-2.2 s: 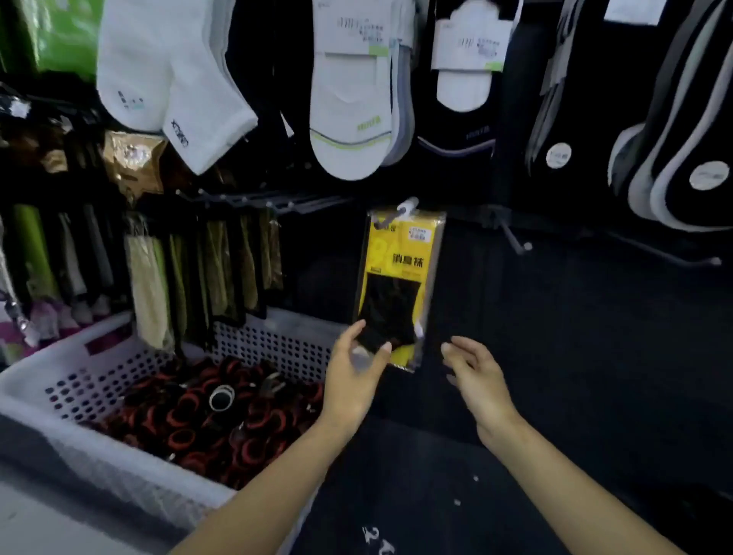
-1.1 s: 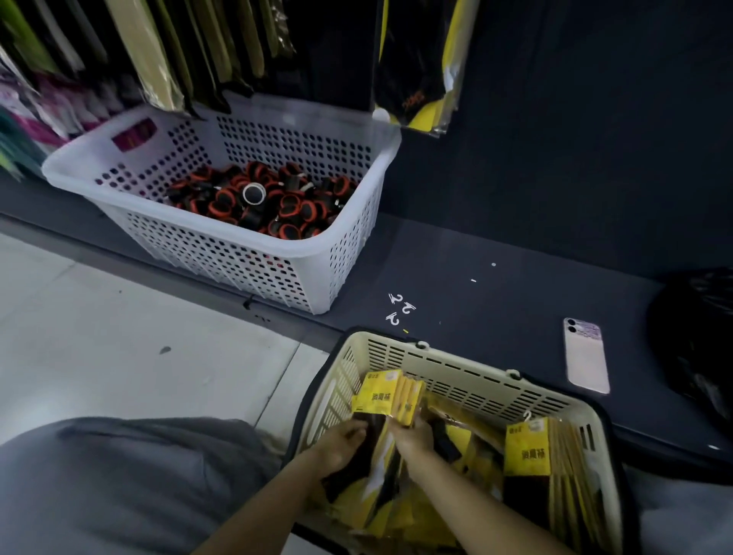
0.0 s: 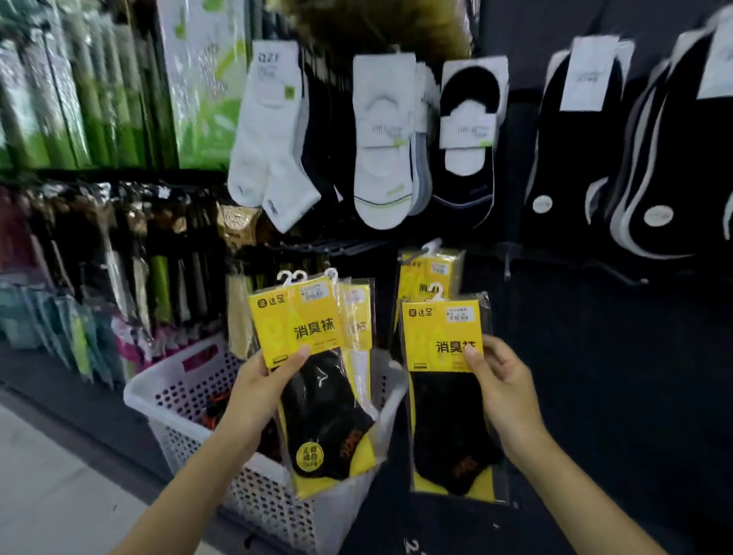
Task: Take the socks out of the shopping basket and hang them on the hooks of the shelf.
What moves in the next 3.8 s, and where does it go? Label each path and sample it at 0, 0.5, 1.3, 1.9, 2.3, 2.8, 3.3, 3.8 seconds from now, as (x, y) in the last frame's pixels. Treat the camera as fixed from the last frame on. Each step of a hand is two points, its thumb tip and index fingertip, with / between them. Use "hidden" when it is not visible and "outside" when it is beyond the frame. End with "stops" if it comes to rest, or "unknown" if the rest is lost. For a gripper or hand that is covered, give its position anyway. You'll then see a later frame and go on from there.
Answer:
yellow pack of black socks: (449, 396) (412, 349) (429, 267) (429, 267) hidden hidden hidden hidden
yellow pack of white socks: (359, 360) (323, 302) (400, 375) (399, 348) (407, 316) (420, 263) (420, 263) hidden
yellow pack of gray socks: hidden hidden hidden (340, 325) (364, 349) (413, 380) (408, 348) (420, 302)
yellow pack of black socks: (314, 387) (290, 343) (341, 381) (302, 369) (324, 377) (329, 388) (312, 366) (370, 381)
left hand: (306, 346)/(307, 333) (281, 303)/(277, 288) (341, 338)/(335, 320) (299, 329)/(294, 317) (320, 340)/(320, 328) (327, 343)/(324, 334) (312, 325)/(307, 316) (363, 326)/(366, 323)
right hand: (465, 348)/(459, 337) (431, 305)/(430, 303) (415, 329)/(405, 338) (428, 306)/(424, 320) (429, 328)/(424, 330) (434, 328)/(426, 329) (428, 295)/(424, 309) (422, 314)/(409, 326)

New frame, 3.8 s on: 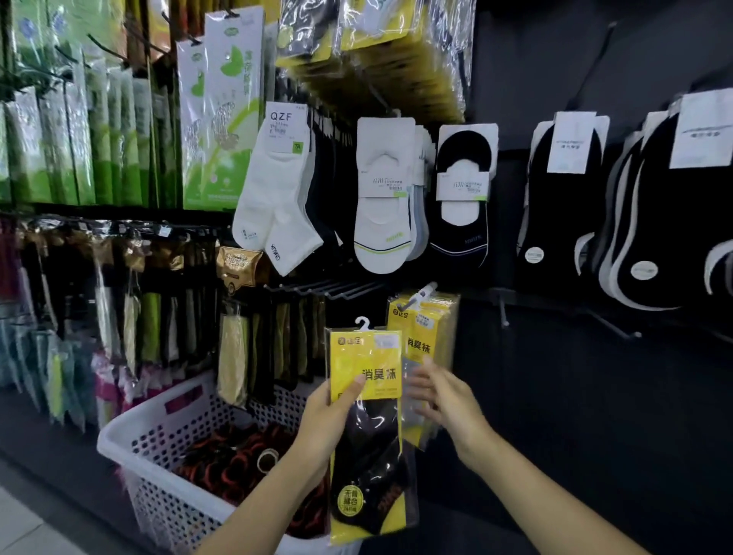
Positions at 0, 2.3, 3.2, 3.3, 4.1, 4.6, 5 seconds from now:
yellow pack of black socks: (369, 433) (400, 361) (400, 361) (400, 361) (400, 361) (400, 361) hidden
yellow pack of gray socks: hidden outside outside outside (444, 433) (413, 407) (412, 383)
yellow pack of black socks: hidden hidden outside outside (321, 412) (315, 386) (344, 407)
yellow pack of gray socks: hidden hidden hidden hidden (260, 363) (250, 327) (288, 350)
left hand: (362, 374)/(365, 370) outside outside outside (301, 368)/(302, 369) (291, 336)/(291, 335) (331, 361)/(320, 364)
right hand: (421, 362)/(408, 373) outside outside outside (457, 361)/(449, 364) (425, 348)/(422, 353) (430, 342)/(419, 351)

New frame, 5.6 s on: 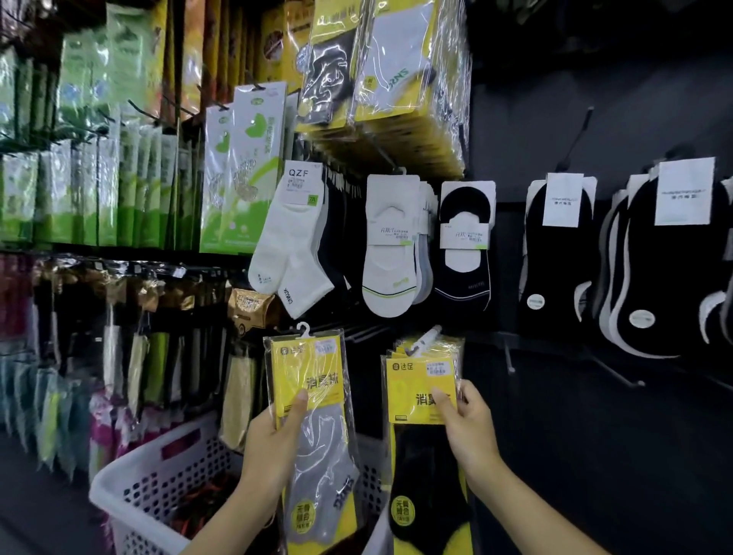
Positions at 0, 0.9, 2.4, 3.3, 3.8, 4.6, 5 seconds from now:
yellow pack of gray socks: (314, 441) (470, 498) (464, 398) stops
left hand: (303, 388)/(293, 417) (411, 423)/(409, 416) outside outside outside outside outside
right hand: (433, 388)/(430, 384) (446, 408)/(441, 406) outside outside outside outside outside

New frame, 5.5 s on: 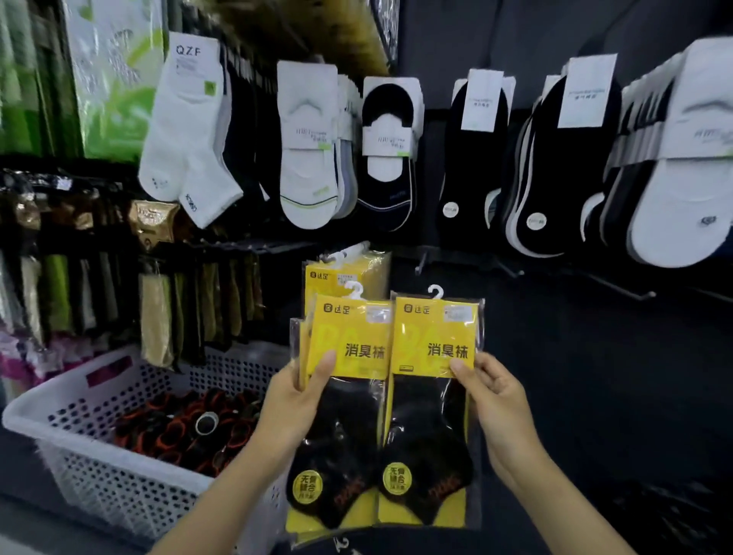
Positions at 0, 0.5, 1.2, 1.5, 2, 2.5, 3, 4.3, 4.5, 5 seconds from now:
yellow pack of black socks: (429, 412) (427, 367) (425, 293) (425, 293) (425, 293) hidden hidden hidden hidden hidden
yellow pack of black socks: (341, 414) (300, 370) (364, 402) (397, 409) (427, 377) (415, 340) (426, 301) hidden hidden hidden
yellow pack of black socks: hidden hidden hidden (349, 330) (316, 378) (313, 383) (376, 406) (418, 307) stops
yellow pack of gray socks: hidden hidden hidden hidden hidden hidden (334, 347) (359, 423) (382, 426) (429, 374)
yellow pack of black socks: hidden hidden hidden hidden hidden hidden (340, 314) (327, 325) (348, 321) (322, 371)
left hand: (332, 354)/(340, 349) (284, 310)/(286, 329) (351, 339)/(354, 338) (366, 344)/(369, 343) (294, 318)/(303, 338) (297, 323)/(307, 320) (367, 350)/(356, 340) (357, 339)/(346, 327) (377, 340)/(369, 330) (302, 308)/(309, 312)
right hand: (451, 361)/(446, 353) (437, 324)/(433, 324) (399, 350)/(395, 345) (410, 354)/(408, 344) (440, 310)/(430, 312) (444, 335)/(445, 343) (394, 349)/(389, 342) (407, 342)/(416, 335) (404, 352)/(406, 352) (456, 309)/(457, 307)

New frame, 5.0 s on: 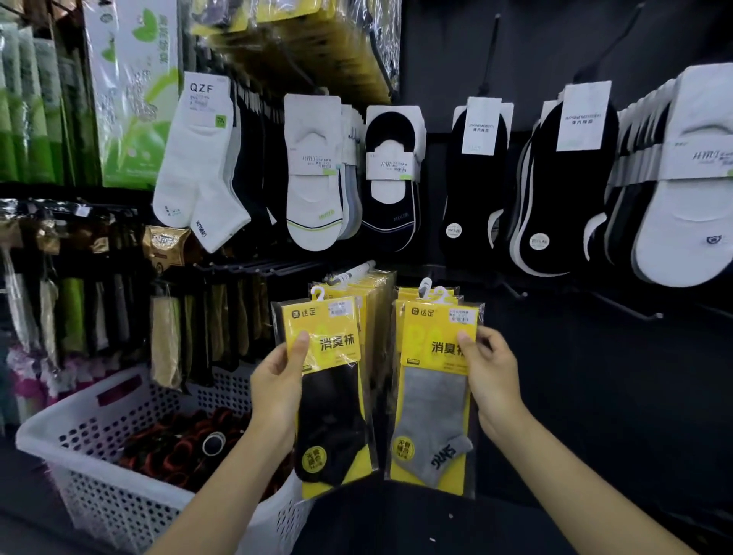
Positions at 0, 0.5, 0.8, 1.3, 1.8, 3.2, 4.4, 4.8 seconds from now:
yellow pack of gray socks: (434, 397) (424, 362) (429, 316) hidden hidden hidden hidden hidden
yellow pack of black socks: (329, 391) (343, 404) (394, 423) (424, 386) (414, 356) (414, 356) (414, 356) hidden
yellow pack of black socks: hidden hidden hidden hidden hidden hidden (427, 421) (389, 372)
yellow pack of black socks: hidden hidden hidden hidden hidden hidden (362, 401) (338, 377)
yellow pack of black socks: hidden hidden hidden hidden hidden outside (316, 418) (295, 402)
left hand: (307, 331)/(313, 336) (324, 341)/(337, 345) (380, 359)/(391, 365) (394, 349)/(384, 330) (412, 404)/(387, 380) outside (313, 395)/(316, 378) (288, 379)/(284, 368)
right hand: (460, 330)/(461, 328) (450, 338)/(468, 339) (423, 354)/(416, 355) (440, 323)/(435, 329) (466, 400)/(470, 397) outside (473, 384)/(465, 383) (436, 353)/(427, 361)

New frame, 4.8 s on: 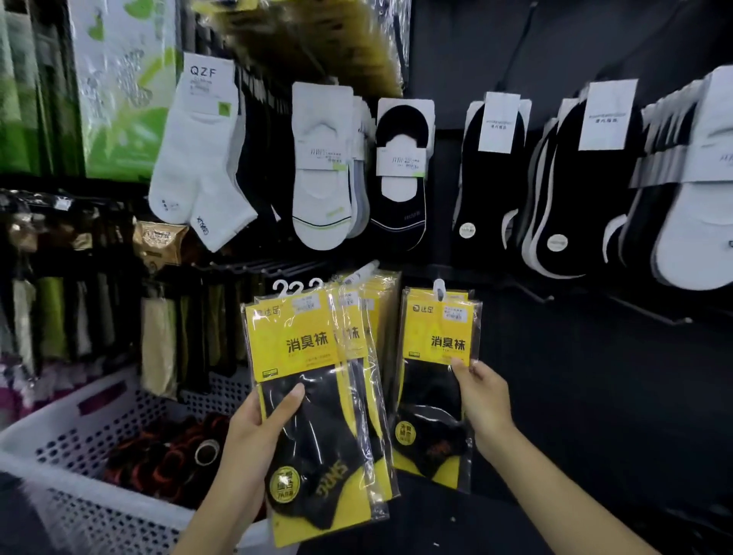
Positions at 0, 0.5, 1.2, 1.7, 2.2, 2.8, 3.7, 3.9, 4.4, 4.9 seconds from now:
yellow pack of black socks: (435, 387) (429, 343) (429, 343) (429, 343) hidden hidden hidden hidden hidden hidden
yellow pack of black socks: hidden (407, 411) (453, 402) (449, 411) (436, 365) (441, 305) hidden hidden hidden hidden
yellow pack of black socks: (366, 389) (392, 431) (374, 392) (363, 382) (384, 403) (455, 423) (446, 351) (446, 351) (446, 351) hidden
yellow pack of black socks: (312, 414) (351, 459) (324, 431) (317, 426) (333, 435) (358, 446) (375, 449) (396, 454) (448, 406) (436, 362)
left hand: (304, 389)/(299, 377) (344, 430)/(345, 417) (322, 412)/(329, 412) (313, 406)/(317, 401) (325, 413)/(329, 397) (355, 422)/(351, 400) (371, 428)/(369, 408) (394, 440)/(391, 422) (429, 385)/(406, 353) (431, 353)/(403, 327)
right hand: (453, 357)/(444, 366) (427, 378)/(405, 385) (475, 358)/(468, 351) (470, 359)/(459, 356) (471, 366)/(475, 368) (478, 373)/(473, 369) (438, 390)/(432, 392) (451, 398)/(427, 405) (473, 366)/(469, 361) (453, 338)/(449, 348)

